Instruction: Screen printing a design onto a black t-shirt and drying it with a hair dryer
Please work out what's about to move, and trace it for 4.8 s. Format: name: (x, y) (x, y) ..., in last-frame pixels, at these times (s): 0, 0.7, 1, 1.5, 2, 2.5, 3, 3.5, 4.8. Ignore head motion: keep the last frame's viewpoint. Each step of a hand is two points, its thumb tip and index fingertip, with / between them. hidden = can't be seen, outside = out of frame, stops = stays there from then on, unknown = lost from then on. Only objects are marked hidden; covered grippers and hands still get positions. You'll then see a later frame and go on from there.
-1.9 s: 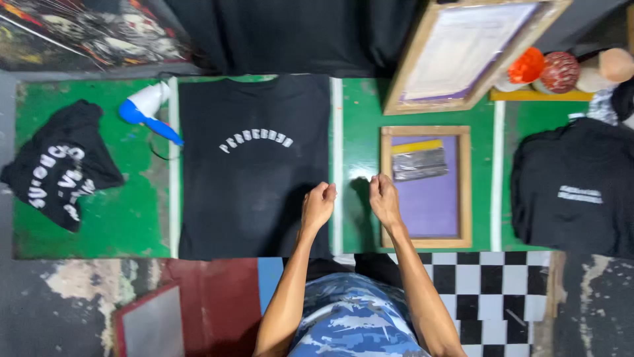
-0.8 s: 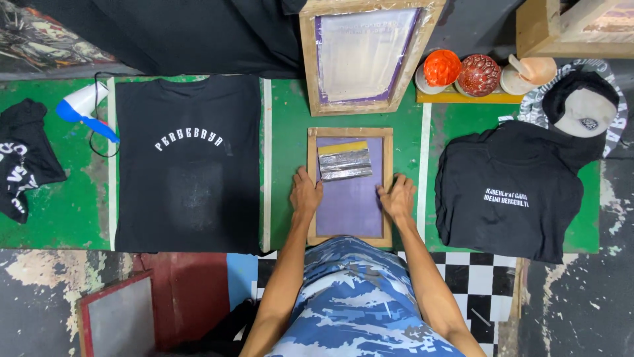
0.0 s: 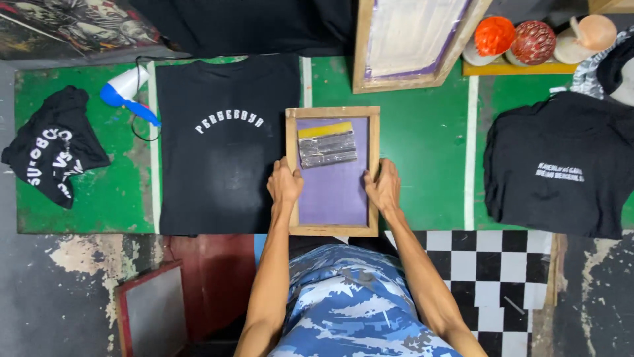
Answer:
wooden printing screen with purple mesh: (333, 172) (236, 165) (233, 163) (234, 161) (233, 156) (235, 156) (230, 160) stops
metal squeegee with yellow blade: (327, 145) (228, 141) (225, 139) (225, 136) (222, 131) (223, 132) (224, 127) (228, 116) (222, 117)
left hand: (296, 172)/(286, 160) (214, 165)/(208, 155) (211, 163)/(206, 154) (213, 161)/(207, 153) (209, 157)/(202, 149) (212, 160)/(205, 150) (233, 158)/(238, 128) (238, 130)/(238, 116) (236, 129)/(235, 118)
right hand: (367, 174)/(378, 163) (274, 164)/(287, 156) (271, 163)/(285, 154) (272, 159)/(285, 149) (268, 154)/(282, 145) (269, 155)/(282, 146) (266, 157)/(274, 140) (271, 159)/(275, 141) (273, 161)/(278, 143)

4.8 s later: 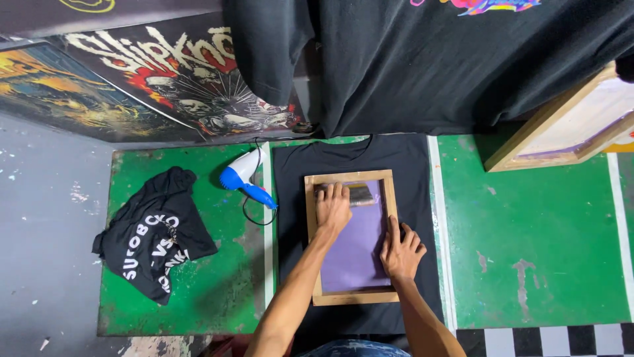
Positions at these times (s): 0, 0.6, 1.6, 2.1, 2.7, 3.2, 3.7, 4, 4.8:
metal squeegee with yellow blade: (345, 195) (352, 280) (348, 262) (347, 236) (344, 204) (352, 273) (346, 193) (346, 229) (348, 195)
left hand: (344, 203)/(344, 192) (350, 286)/(351, 272) (348, 271)/(348, 251) (344, 242)/(346, 234) (344, 210)/(343, 200) (350, 275)/(351, 262) (343, 200)/(343, 189) (346, 237)/(347, 223) (348, 205)/(347, 191)

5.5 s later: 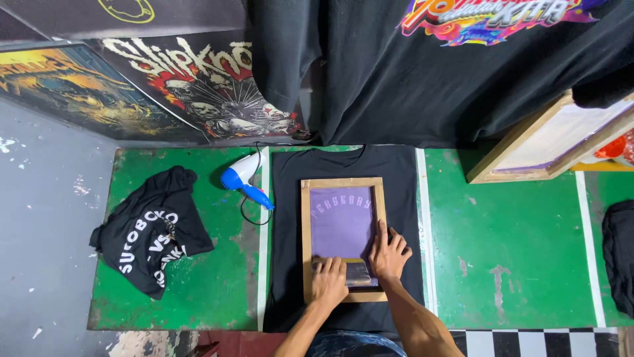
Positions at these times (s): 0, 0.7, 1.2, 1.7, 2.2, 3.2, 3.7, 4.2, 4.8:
metal squeegee with yellow blade: (343, 273) (337, 194) (340, 269) (340, 239) (337, 201) (342, 200) (336, 210) stops
left hand: (341, 280)/(342, 264) (337, 201)/(337, 188) (341, 281)/(342, 259) (341, 246)/(340, 235) (339, 210)/(337, 196) (340, 209)/(341, 195) (331, 255)/(334, 223) (337, 299)/(323, 275) (330, 294)/(323, 279)
right hand: (377, 239)/(382, 222) (377, 240)/(382, 223) (376, 241)/(382, 223) (376, 240)/(382, 223) (377, 242)/(382, 225) (376, 241)/(382, 224) (375, 240)/(380, 224) (367, 258)/(383, 248) (354, 303)/(367, 268)

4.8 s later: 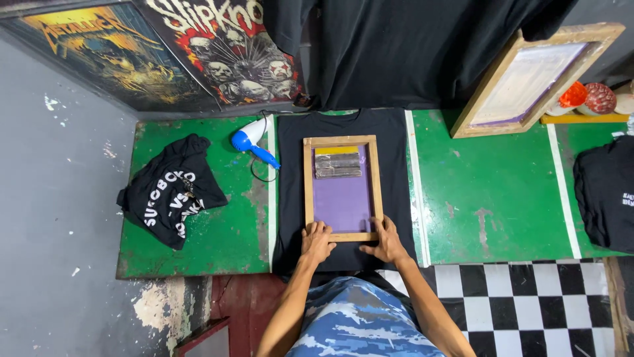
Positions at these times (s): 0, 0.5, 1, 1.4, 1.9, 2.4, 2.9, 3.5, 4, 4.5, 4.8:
metal squeegee with yellow blade: (338, 163) (338, 163) (338, 163) (338, 163) (338, 163) (338, 163) (342, 164) (342, 155) (342, 222) (343, 156) (343, 153)
left hand: (336, 245)/(329, 233) (334, 249)/(332, 238) (333, 240)/(331, 231) (333, 239)/(331, 229) (333, 245)/(333, 236) (339, 219)/(337, 205) (341, 186)/(352, 161) (351, 172)/(351, 156) (352, 232)/(353, 224) (350, 170)/(350, 168) (354, 168)/(352, 155)
right hand: (359, 249)/(370, 218) (373, 249)/(375, 235) (376, 242)/(377, 228) (376, 241)/(379, 226) (373, 245)/(376, 234) (368, 205)/(378, 193) (375, 187)/(378, 173) stops

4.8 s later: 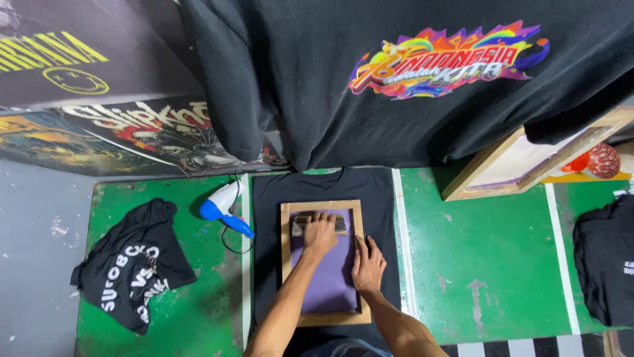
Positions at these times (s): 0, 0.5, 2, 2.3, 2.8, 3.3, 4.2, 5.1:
metal squeegee with yellow blade: (320, 226) (324, 299) (319, 239) (320, 224) (323, 305) (322, 240) (321, 280) (321, 227)
left hand: (334, 233)/(332, 218) (340, 303)/(337, 290) (336, 244)/(333, 237) (334, 230)/(334, 213) (340, 308)/(338, 295) (337, 250)/(336, 244) (336, 284)/(336, 268) (328, 235)/(332, 215)

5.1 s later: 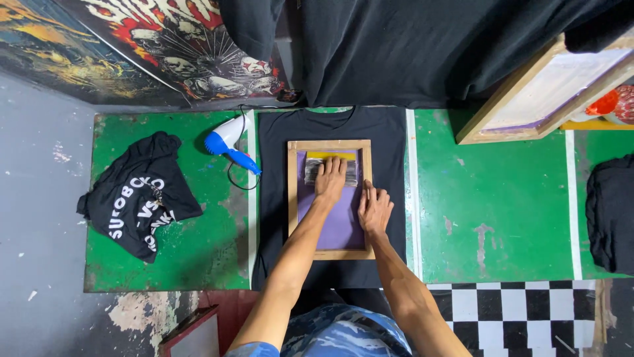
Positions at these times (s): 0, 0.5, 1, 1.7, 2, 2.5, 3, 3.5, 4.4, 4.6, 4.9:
wooden printing screen with purple mesh: (331, 199) (331, 199) (333, 200) (334, 206) (333, 206) (334, 204) (333, 207) (333, 216) stops
metal squeegee with yellow blade: (331, 169) (331, 178) (331, 178) (331, 178) (331, 178) (331, 178) (331, 178) (334, 182) (340, 172) (338, 186) (338, 252)
left hand: (337, 180)/(343, 158) (329, 241)/(324, 219) (318, 254)/(319, 243) (317, 252)/(317, 243) (320, 254)/(315, 242) (325, 249)/(313, 234) (325, 242)/(322, 233) (329, 202)/(340, 180) (344, 181)/(349, 167) (343, 193)/(348, 183) (342, 258)/(347, 245)
right hand: (363, 192)/(367, 181) (348, 238)/(359, 215) (357, 257)/(362, 245) (360, 264)/(364, 248) (360, 264)/(364, 248) (360, 262)/(364, 249) (353, 251)/(364, 235) (368, 203)/(371, 189) (374, 210)/(369, 195) stops

